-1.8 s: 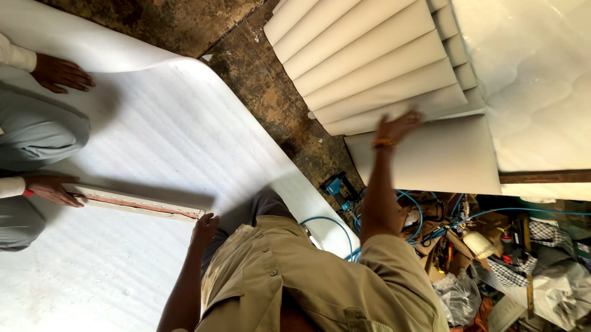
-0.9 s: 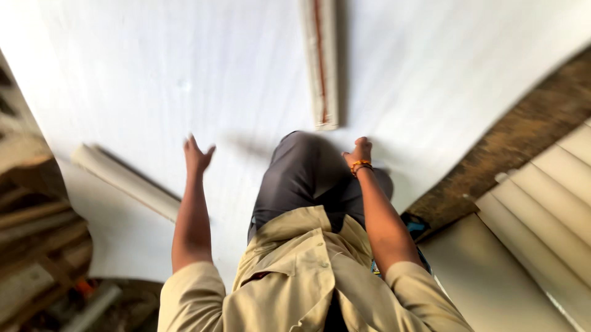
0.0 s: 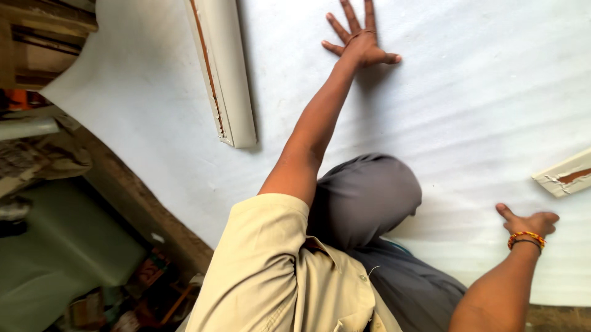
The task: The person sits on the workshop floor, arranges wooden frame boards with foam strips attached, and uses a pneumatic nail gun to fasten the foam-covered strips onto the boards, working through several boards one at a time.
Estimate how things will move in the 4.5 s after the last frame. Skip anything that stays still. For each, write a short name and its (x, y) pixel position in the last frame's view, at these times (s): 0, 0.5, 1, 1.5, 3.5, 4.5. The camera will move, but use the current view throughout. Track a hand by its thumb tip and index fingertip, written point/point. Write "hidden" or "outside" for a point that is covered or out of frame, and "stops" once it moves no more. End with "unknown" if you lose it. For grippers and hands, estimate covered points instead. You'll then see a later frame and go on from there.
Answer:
cream padded wooden strip: (207, 65) (215, 70) (244, 41) (474, 88) (409, 128) (409, 128)
cream padded wooden strip: (224, 66) (229, 72) (254, 41) (490, 111) (496, 85) (496, 85)
cream padded wooden strip: (238, 66) (242, 72) (267, 40) (498, 121) hidden (512, 91)
left hand: (406, 60)/outside (251, 73)/(197, 55) (280, 79)/(234, 50) (489, 121)/(478, 58) (254, 51)/(203, 37) (259, 67)/(210, 40)
right hand: (492, 195)/(547, 207) (499, 194)/(559, 212) (499, 192)/(538, 203) (440, 129)/(500, 131) unknown

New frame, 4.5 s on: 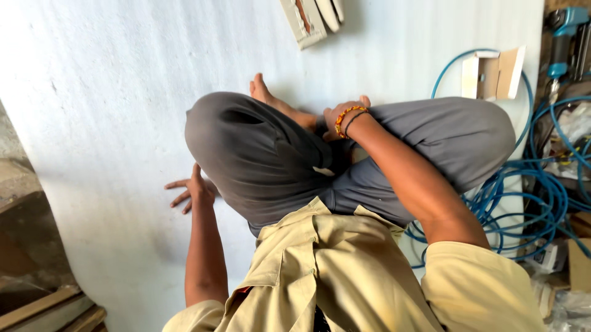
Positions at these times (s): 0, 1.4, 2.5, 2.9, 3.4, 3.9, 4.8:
cream padded wooden strip: (303, 20) outside outside outside outside outside outside
cream padded wooden strip: (327, 15) (327, 15) outside outside outside outside outside
cream padded wooden strip: (338, 9) (338, 9) outside outside outside outside outside
left hand: (196, 149)/(157, 191) (205, 151)/(160, 190) outside outside outside (293, 11)/outside (281, 9)/outside
right hand: (325, 138)/(333, 117) (305, 70)/(326, 47) outside outside outside outside outside

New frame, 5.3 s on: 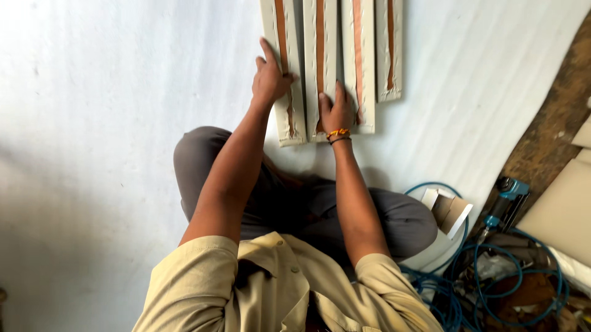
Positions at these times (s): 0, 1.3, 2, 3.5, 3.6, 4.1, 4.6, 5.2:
cream padded wooden strip: (283, 53) (282, 52) (281, 24) (281, 14) (282, 14) (283, 28) (288, 82) (287, 84)
cream padded wooden strip: (320, 53) (331, 57) (330, 30) (321, 13) (319, 12) (316, 28) (316, 83) (314, 85)
left hand: (299, 74)/(256, 26) (288, 70)/(258, 19) (297, 68)/(274, 6) (304, 59)/(278, 16) (305, 59)/(276, 15) (304, 61)/(277, 17) (304, 65)/(280, 25) (303, 67)/(282, 30)
right hand: (315, 80)/(337, 62) (330, 98)/(348, 88) (343, 99)/(354, 88) (311, 60)/(337, 51) (308, 57)/(334, 47) (304, 65)/(340, 46) (314, 72)/(338, 54) (313, 72)/(337, 55)

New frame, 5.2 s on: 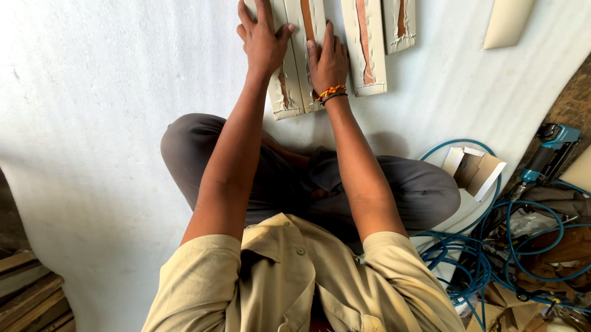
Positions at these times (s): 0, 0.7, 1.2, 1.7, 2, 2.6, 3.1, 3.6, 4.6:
cream padded wooden strip: (276, 46) (264, 0) outside outside outside outside outside outside outside
cream padded wooden strip: (309, 41) outside outside outside outside outside stops
left hand: (294, 20)/outside (295, 15)/outside (294, 15)/outside (294, 12)/outside (299, 8)/outside (299, 16)/outside (293, 10)/outside (340, 71)/(330, 73) (326, 136)/(304, 130)
right hand: (304, 27)/outside (302, 25)/outside (299, 23)/outside (295, 19)/outside (299, 17)/outside (327, 111)/(336, 98) (329, 108)/(339, 99) (343, 104)/(357, 103) (333, 100)/(346, 90)

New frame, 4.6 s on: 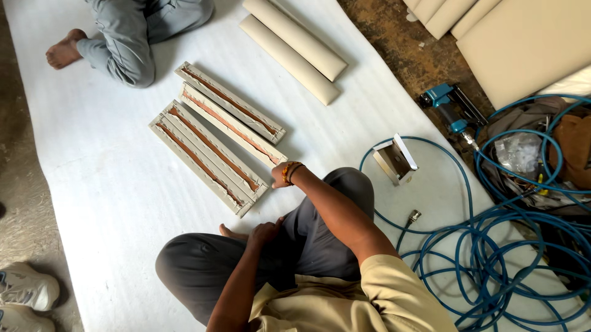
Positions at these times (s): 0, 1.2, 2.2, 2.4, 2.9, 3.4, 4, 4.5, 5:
cream padded wooden strip: (214, 151) (214, 151) (214, 151) (214, 151) (214, 151) (214, 148) (225, 153) (228, 150) (228, 150)
left hand: (288, 215)/(280, 225) (279, 230)/(273, 234) (301, 197)/(300, 197) (301, 198)/(298, 198) (298, 218)/(292, 220) (266, 195)/(264, 193) (241, 174)/(235, 165) (242, 166)/(212, 156) (245, 166)/(215, 155)
right hand: (270, 189)/(279, 180) (275, 202)/(275, 202) (249, 239)/(251, 234) (256, 238)/(259, 235) (275, 214)/(280, 210) (289, 214)/(297, 211) (271, 194)/(274, 188) (254, 149)/(259, 130) (253, 147)/(255, 135)

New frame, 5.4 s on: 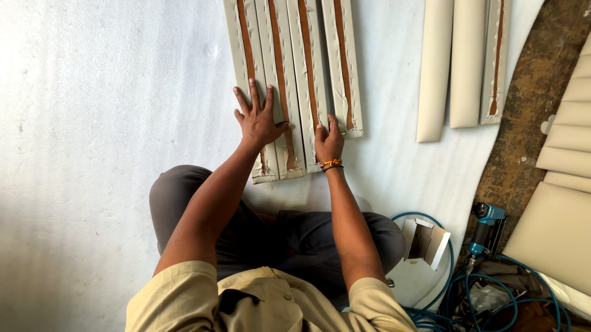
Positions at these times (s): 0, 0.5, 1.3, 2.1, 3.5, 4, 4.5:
cream padded wooden strip: (249, 78) (251, 85) (261, 131) (262, 135) (261, 147) stops
cream padded wooden strip: (280, 76) (281, 82) (287, 128) (287, 133) (288, 142) stops
cream padded wooden strip: (309, 71) (310, 79) (314, 128) (314, 132) (315, 140) stops
left hand: (297, 127)/(273, 77) (300, 128)/(273, 75) (298, 129)/(266, 83) (298, 127)/(267, 89) (298, 124)/(267, 104) unknown
right hand: (316, 113)/(328, 98) (313, 115)/(329, 99) (313, 123)/(328, 109) (312, 123)/(328, 110) (288, 174)/(280, 177) stops

